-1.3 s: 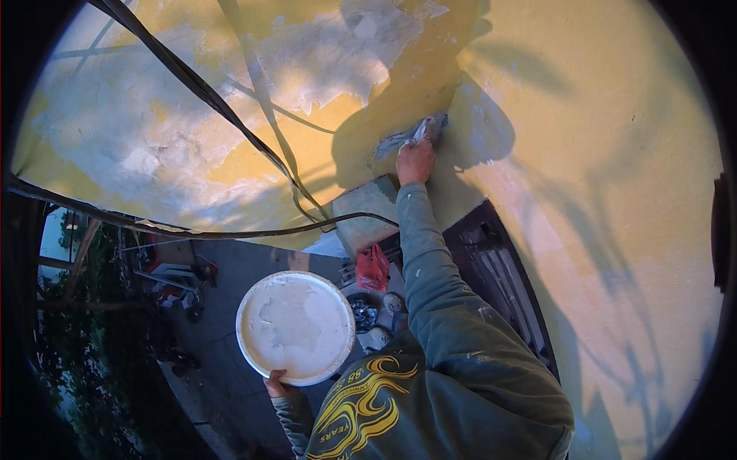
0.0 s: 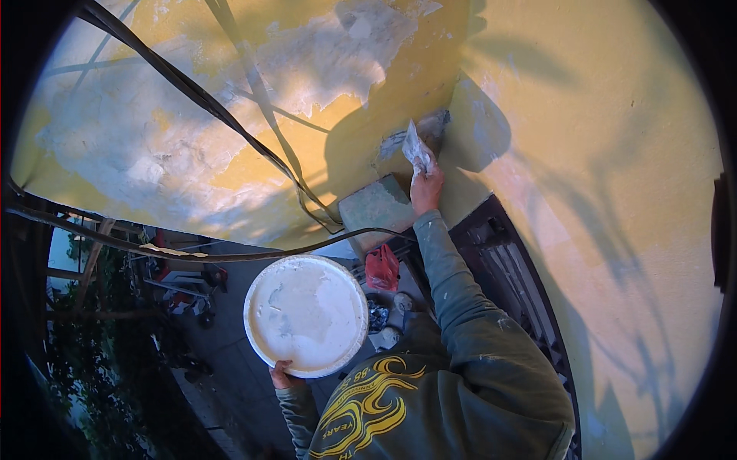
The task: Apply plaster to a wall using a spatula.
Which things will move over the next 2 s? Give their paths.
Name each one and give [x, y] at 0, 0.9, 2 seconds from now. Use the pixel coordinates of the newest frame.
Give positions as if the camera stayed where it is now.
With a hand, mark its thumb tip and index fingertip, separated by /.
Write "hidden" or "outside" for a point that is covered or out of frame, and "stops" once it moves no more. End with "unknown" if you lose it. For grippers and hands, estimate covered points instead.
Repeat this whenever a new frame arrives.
round white bucket lid with plaster: [305, 316] [318, 297] [322, 313]
plaster-covered spatula: [418, 151] [345, 273] [381, 265]
left hand: [285, 365]/[284, 349] [308, 354]/[303, 342] [309, 360]/[304, 344]
right hand: [419, 161]/[421, 147] [363, 282]/[341, 265] [398, 261]/[383, 247]

